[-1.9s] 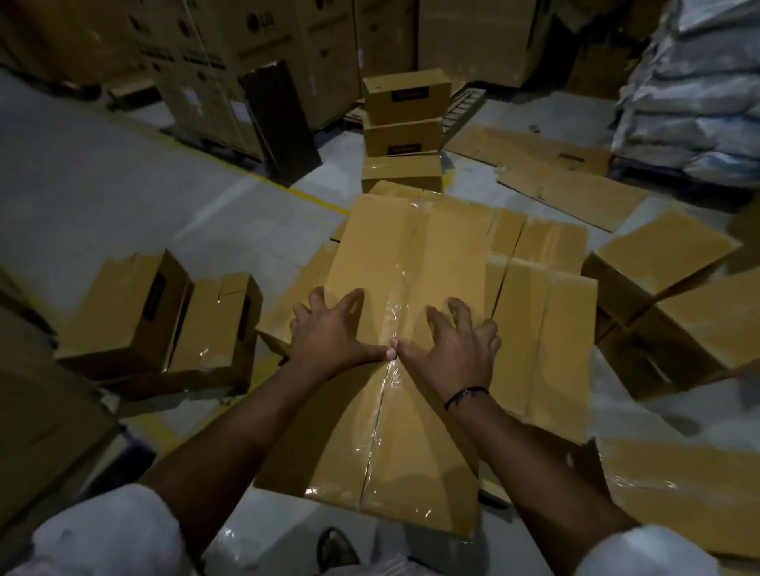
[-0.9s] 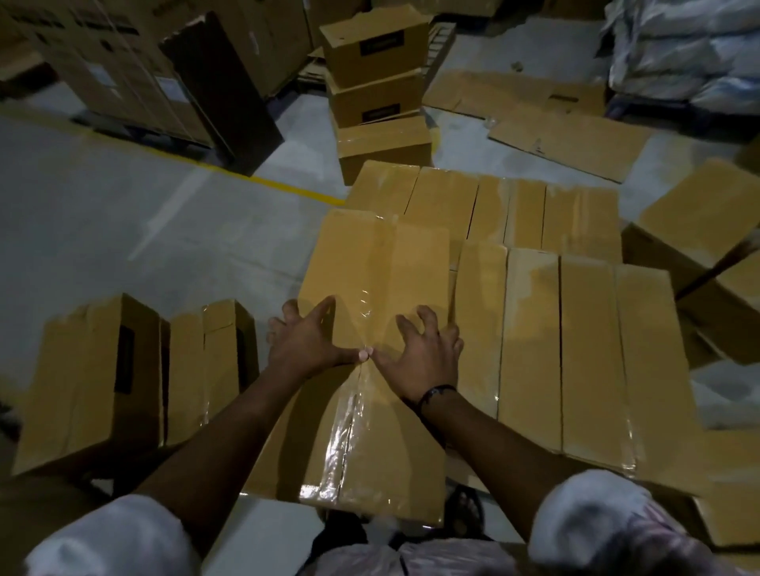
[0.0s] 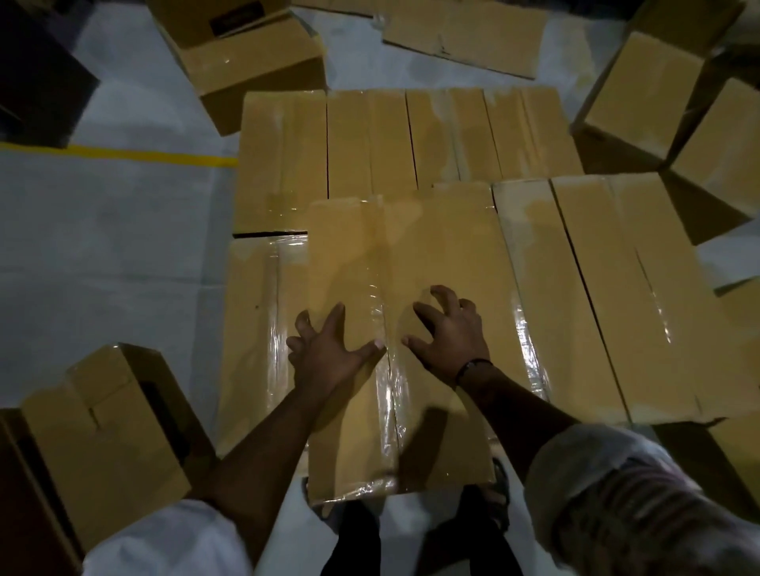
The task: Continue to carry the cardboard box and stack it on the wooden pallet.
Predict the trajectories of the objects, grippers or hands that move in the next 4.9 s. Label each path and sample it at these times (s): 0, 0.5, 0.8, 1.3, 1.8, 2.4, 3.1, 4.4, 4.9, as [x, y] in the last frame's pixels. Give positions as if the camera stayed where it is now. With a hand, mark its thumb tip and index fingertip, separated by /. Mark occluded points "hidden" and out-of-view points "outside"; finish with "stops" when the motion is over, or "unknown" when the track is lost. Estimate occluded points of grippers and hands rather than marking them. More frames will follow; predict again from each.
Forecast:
brown cardboard box with clear tape: [386, 338] [389, 325] [387, 325] [388, 321] [392, 326] [391, 317] [391, 316] [379, 316] [379, 316]
left hand: [381, 342]/[338, 303] [387, 351]/[352, 302] [391, 392]/[360, 318] [386, 481]/[386, 408] [375, 478]/[385, 424] [381, 461]/[385, 413] [377, 456]/[384, 417] outside outside
right hand: [405, 337]/[417, 308] [409, 342]/[418, 304] [411, 356]/[423, 310] [448, 462]/[451, 390] [478, 451]/[458, 401] [472, 434]/[460, 394] [487, 425]/[462, 394] outside outside

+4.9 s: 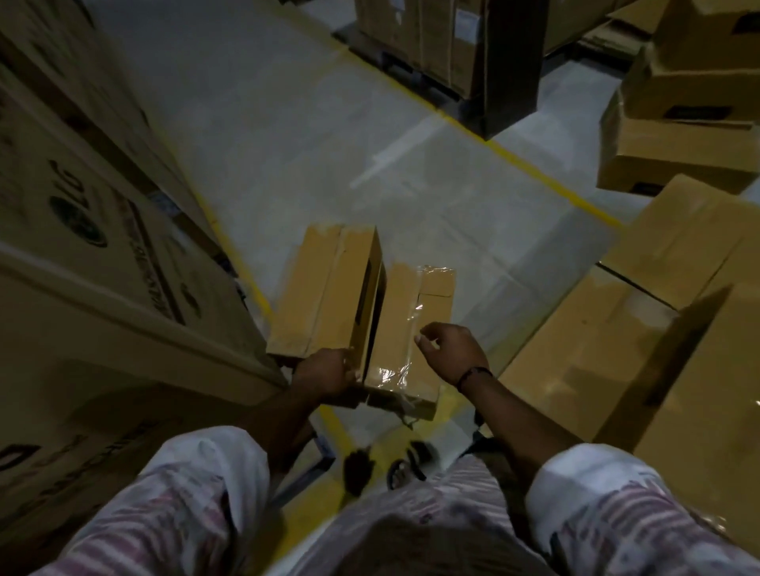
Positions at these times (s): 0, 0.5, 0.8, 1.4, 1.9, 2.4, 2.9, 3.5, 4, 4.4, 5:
cardboard box with cut flap and loose tape: [412, 333] [412, 333] [412, 333] [414, 287] [422, 282] [476, 261] [571, 329] [590, 348] [599, 343] [599, 344] [608, 338]
left hand: [360, 373]/[351, 361] [358, 321]/[349, 316] [361, 308]/[354, 308] [398, 298]/[391, 288] [418, 289]/[404, 272] [479, 260]/[456, 234] [560, 345]/[554, 291] [574, 372]/[574, 318] [535, 420]/[558, 364] [540, 414]/[557, 364] [542, 410]/[574, 359]
right hand: [417, 335]/[421, 335] [388, 285]/[392, 290] [393, 278]/[396, 285] [423, 290]/[434, 279] [423, 290]/[439, 273] [479, 254]/[504, 245] [571, 333]/[607, 330] [585, 367]/[621, 359] [537, 405]/[579, 392] [533, 416]/[577, 396] [548, 411]/[590, 394]

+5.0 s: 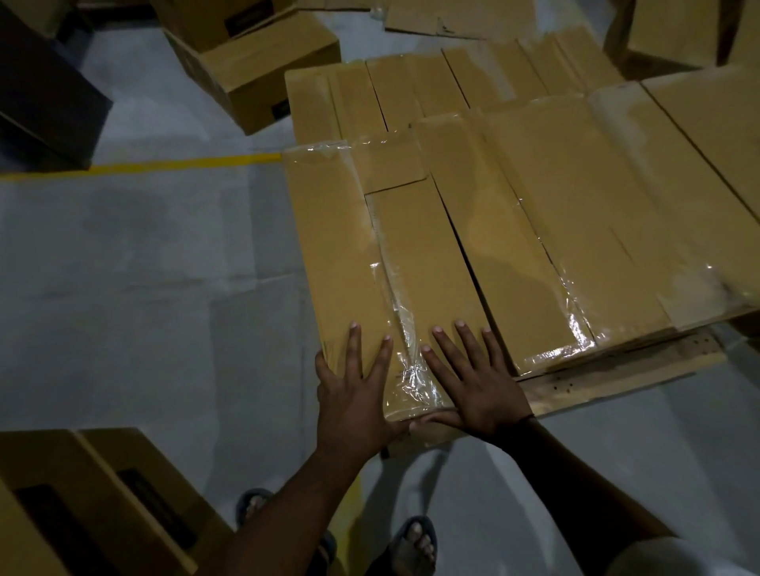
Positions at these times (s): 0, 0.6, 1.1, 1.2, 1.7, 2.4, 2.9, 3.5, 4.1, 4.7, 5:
left hand: [419, 425]/[385, 336] [424, 435]/[385, 339] [430, 427]/[384, 338] [431, 422]/[383, 339] [434, 412]/[383, 334] [388, 436]/[380, 344] [278, 440]/[259, 365] outside outside outside/[111, 5] [17, 50]/[80, 61]
right hand: [424, 415]/[431, 346] [428, 425]/[431, 348] [440, 410]/[440, 349] [440, 409]/[440, 348] [448, 402]/[445, 340] [448, 415]/[435, 336] [314, 379]/[349, 319] outside outside/[51, 11] outside/[174, 27] [22, 20]/[105, 76]

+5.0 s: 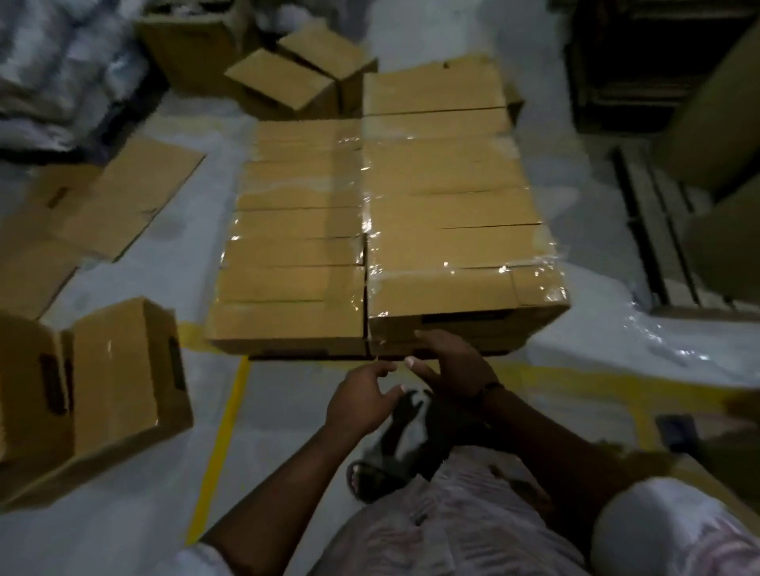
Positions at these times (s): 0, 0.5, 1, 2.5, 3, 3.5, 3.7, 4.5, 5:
cardboard box with pale taped seam: outside outside outside [591, 566] [559, 475] [361, 353] [308, 330] [241, 253] [239, 228]
left hand: [408, 383]/[395, 363] [538, 534]/[520, 492] outside outside/[662, 536] outside/[623, 461] [320, 388]/[263, 324] [238, 336]/[174, 298] [174, 184]/[98, 169] [149, 158]/[110, 143]
right hand: [407, 361]/[418, 343] [563, 526]/[564, 486] outside outside [692, 543]/[716, 499] [330, 375]/[361, 318] [245, 340]/[276, 285] [173, 170]/[193, 146] [156, 154]/[182, 142]

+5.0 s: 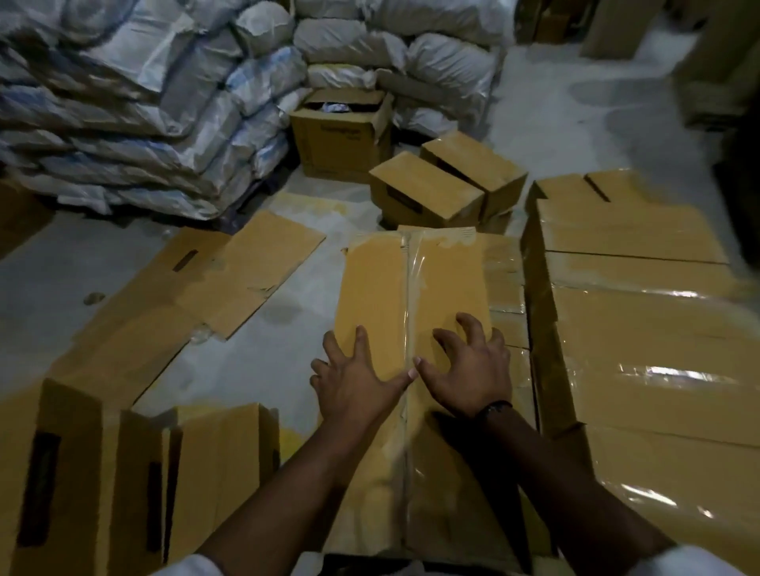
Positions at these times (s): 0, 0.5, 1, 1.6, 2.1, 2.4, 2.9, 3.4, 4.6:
cardboard box with pale taped seam: [412, 380] [401, 379] [410, 406] [404, 426] [404, 443] [405, 451] [435, 467] [435, 471] [467, 472]
left hand: [415, 367]/[355, 326] [392, 355]/[381, 308] [402, 386]/[409, 337] [382, 387]/[420, 361] [376, 418]/[431, 382] [368, 429]/[433, 391] [395, 438]/[457, 409] [353, 430]/[401, 424] [337, 392]/[376, 407]
right hand: [420, 360]/[438, 333] [399, 357]/[428, 342] [407, 390]/[441, 387] [389, 385]/[428, 410] [381, 414]/[432, 442] [379, 425]/[434, 448] [406, 442]/[447, 463] [371, 469]/[403, 471] [326, 451]/[361, 459]

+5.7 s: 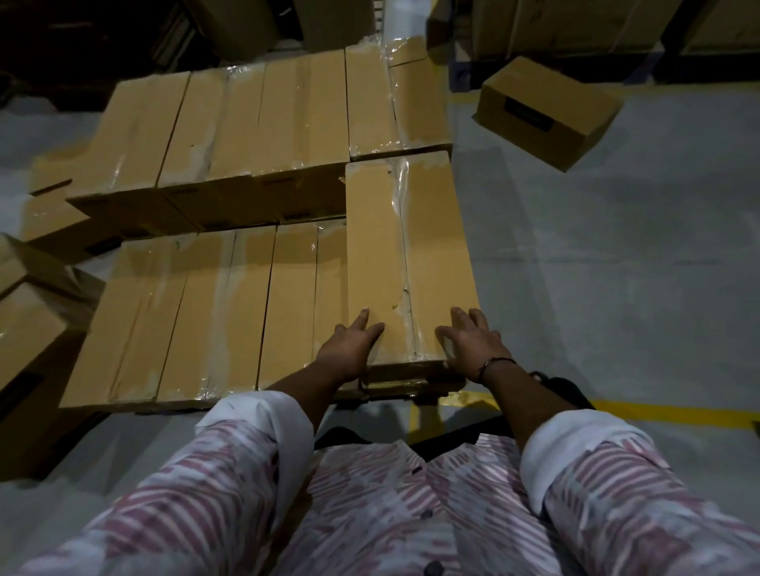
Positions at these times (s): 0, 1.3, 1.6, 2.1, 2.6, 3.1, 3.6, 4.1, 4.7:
cardboard box with pale taped seam: [405, 259] [406, 278] stops
left hand: [365, 371]/[380, 323] [380, 187]/[371, 166] [375, 159]/[362, 150] [379, 156]/[360, 139] [378, 159]/[358, 144] [378, 155]/[357, 146] [372, 164]/[358, 151] [380, 227]/[365, 208] [372, 330]/[365, 296]
right hand: [448, 364]/[440, 333] [437, 172]/[438, 154] [438, 148]/[435, 133] [425, 149]/[428, 138] [430, 152]/[430, 144] [431, 152]/[431, 154] [433, 155]/[432, 158] [406, 211]/[410, 209] [434, 337]/[415, 308]

